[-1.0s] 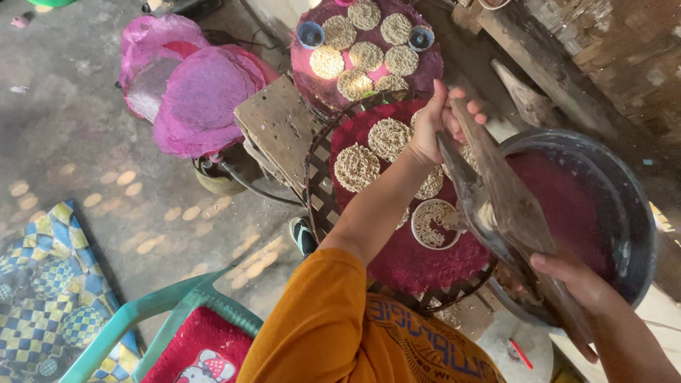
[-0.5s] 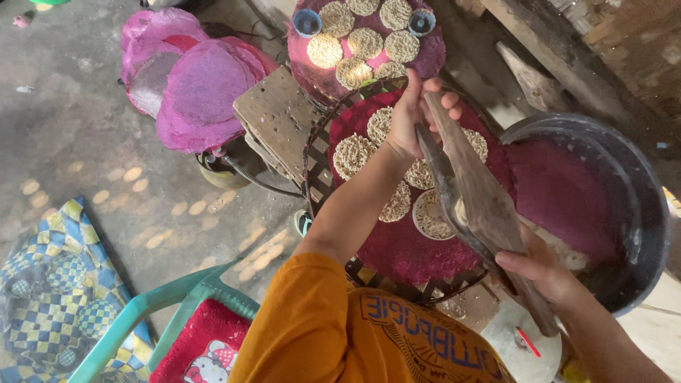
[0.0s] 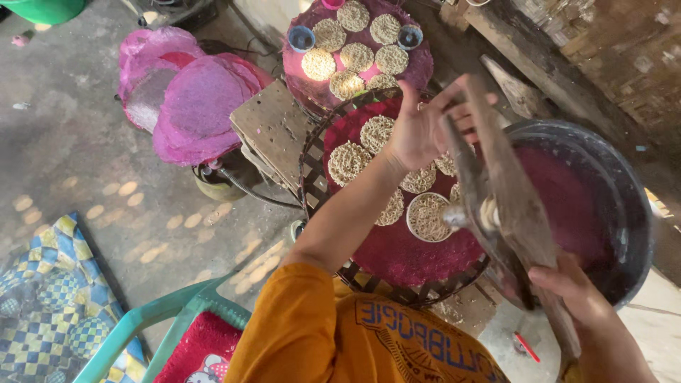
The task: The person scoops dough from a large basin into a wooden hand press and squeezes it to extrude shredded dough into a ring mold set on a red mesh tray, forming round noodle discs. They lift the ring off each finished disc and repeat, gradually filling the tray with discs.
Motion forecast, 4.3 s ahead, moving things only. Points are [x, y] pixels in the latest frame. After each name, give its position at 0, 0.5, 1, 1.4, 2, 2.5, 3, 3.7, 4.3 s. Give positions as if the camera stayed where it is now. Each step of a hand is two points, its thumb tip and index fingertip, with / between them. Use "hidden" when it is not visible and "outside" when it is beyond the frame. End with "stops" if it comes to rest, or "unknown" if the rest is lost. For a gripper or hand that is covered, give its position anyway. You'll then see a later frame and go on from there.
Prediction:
wooden hand press: [515, 211] [359, 231] [292, 254] [281, 266] [297, 262] [435, 247] [442, 265] [434, 244] [411, 251]
white ring mold: [430, 217] [430, 217] [437, 222] [401, 270] [399, 258] stops
left hand: [398, 85]/[464, 86] [373, 232]/[371, 193] [322, 244]/[321, 205] [315, 251]/[314, 212] [326, 255]/[324, 217] [407, 274]/[414, 217] [340, 152]/[392, 144] [341, 129]/[380, 129] [316, 140]/[350, 150]
right hand: [534, 271]/[510, 249] [467, 225]/[471, 224] [468, 223]/[474, 225] [428, 268]/[435, 267] [427, 258]/[436, 262] [478, 302]/[421, 299] [492, 292]/[474, 324] [478, 272]/[480, 296] [451, 283]/[443, 284]

